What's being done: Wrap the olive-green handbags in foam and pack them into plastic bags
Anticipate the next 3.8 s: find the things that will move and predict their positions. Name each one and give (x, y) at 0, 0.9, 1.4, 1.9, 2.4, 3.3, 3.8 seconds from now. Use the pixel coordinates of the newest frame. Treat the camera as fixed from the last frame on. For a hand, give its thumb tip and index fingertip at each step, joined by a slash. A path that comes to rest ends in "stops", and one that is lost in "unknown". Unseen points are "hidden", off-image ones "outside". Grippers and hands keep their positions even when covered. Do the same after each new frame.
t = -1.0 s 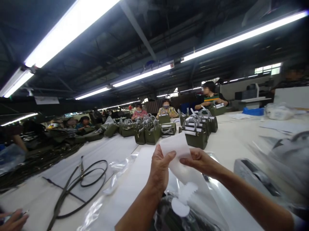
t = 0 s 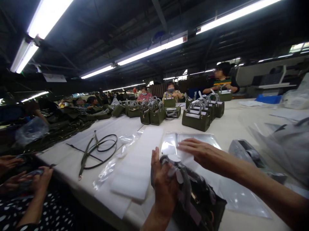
olive-green handbag: (193, 199) (183, 199) (191, 198) (204, 193) (204, 185) (194, 187) (195, 187)
white foam sheet: (193, 164) (174, 190) (192, 153) (209, 213) (210, 198) (197, 176) (203, 175)
left hand: (175, 171)/(174, 162) outside outside (207, 195)/(204, 197) (202, 172)/(201, 166) (219, 195)/(223, 190) (221, 196)/(228, 191)
right hand: (194, 154)/(178, 153) (189, 150)/(186, 146) (199, 141)/(196, 148) (201, 148)/(200, 149) (228, 227)/(218, 212) outside/(238, 217) (234, 229)/(235, 205)

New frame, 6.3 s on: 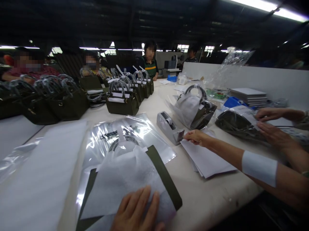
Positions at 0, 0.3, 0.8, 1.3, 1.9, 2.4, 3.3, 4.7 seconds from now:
white foam sheet: hidden (125, 190) (121, 193) (119, 193) (118, 194) (121, 196) (129, 202) (126, 196)
piece of clear tape: (182, 137) (181, 135) (154, 194) (150, 192) (153, 197) hidden hidden hidden
right hand: (184, 138)/(188, 138) (181, 140)/(186, 142) (154, 189)/(162, 195) (150, 189)/(159, 202) (156, 201)/(159, 198) (182, 200)/(185, 199) (102, 213)/(91, 200) outside

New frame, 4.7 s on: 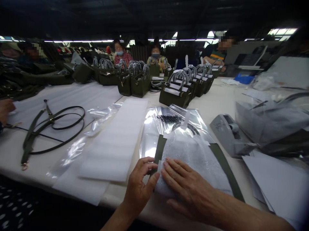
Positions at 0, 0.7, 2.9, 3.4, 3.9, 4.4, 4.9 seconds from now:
olive-green handbag: (196, 167) (196, 167) hidden (192, 161) (191, 161) (193, 160) (193, 160)
piece of clear tape: hidden hidden hidden (260, 151) (184, 167) (182, 172) (186, 181)
left hand: (156, 172)/(158, 167) (163, 186)/(162, 175) unknown
right hand: (170, 204)/(160, 173) (172, 173)/(167, 174) unknown

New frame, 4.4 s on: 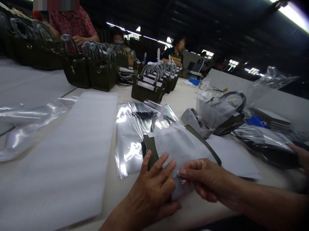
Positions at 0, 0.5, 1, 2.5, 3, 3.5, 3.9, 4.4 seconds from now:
olive-green handbag: (179, 154) (179, 154) (179, 154) hidden (247, 144) stops
white foam sheet: (180, 154) (180, 154) (180, 154) hidden (245, 147) stops
clear plastic bag with black print: (140, 128) (140, 128) (140, 128) (140, 128) (160, 133) (160, 133) (157, 133) (161, 136)
piece of clear tape: (179, 174) (184, 182) hidden hidden hidden hidden hidden hidden
left hand: (181, 205)/(175, 181) (182, 203)/(181, 177) (174, 201)/(193, 197) (152, 166)/(155, 153) (149, 166)/(150, 168) (151, 159)/(151, 162) (146, 162)/(149, 161) (156, 177)/(151, 185)
right hand: (179, 170)/(185, 183) (192, 182)/(192, 177) (224, 193)/(216, 190) unknown

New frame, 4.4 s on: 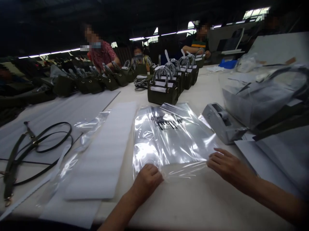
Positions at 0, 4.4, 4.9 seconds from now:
clear plastic bag with black print: (171, 138) (179, 147) (180, 132)
left hand: (162, 176)/(157, 182) (187, 151)/(188, 147) (185, 136)/(184, 136)

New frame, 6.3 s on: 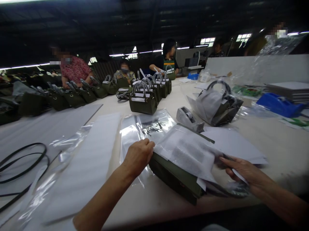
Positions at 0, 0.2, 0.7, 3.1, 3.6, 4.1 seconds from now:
olive-green handbag: (186, 160) (181, 157) (171, 158) (170, 114) (158, 127) (148, 137)
white foam sheet: (188, 152) (184, 148) (176, 151) (169, 115) (158, 125) (149, 133)
left hand: (151, 149)/(154, 149) (152, 152)/(152, 156) (161, 128)/(163, 128) unknown
right hand: (218, 159)/(219, 161) (209, 159)/(210, 159) (201, 156)/(198, 156) (237, 117)/(224, 115) unknown

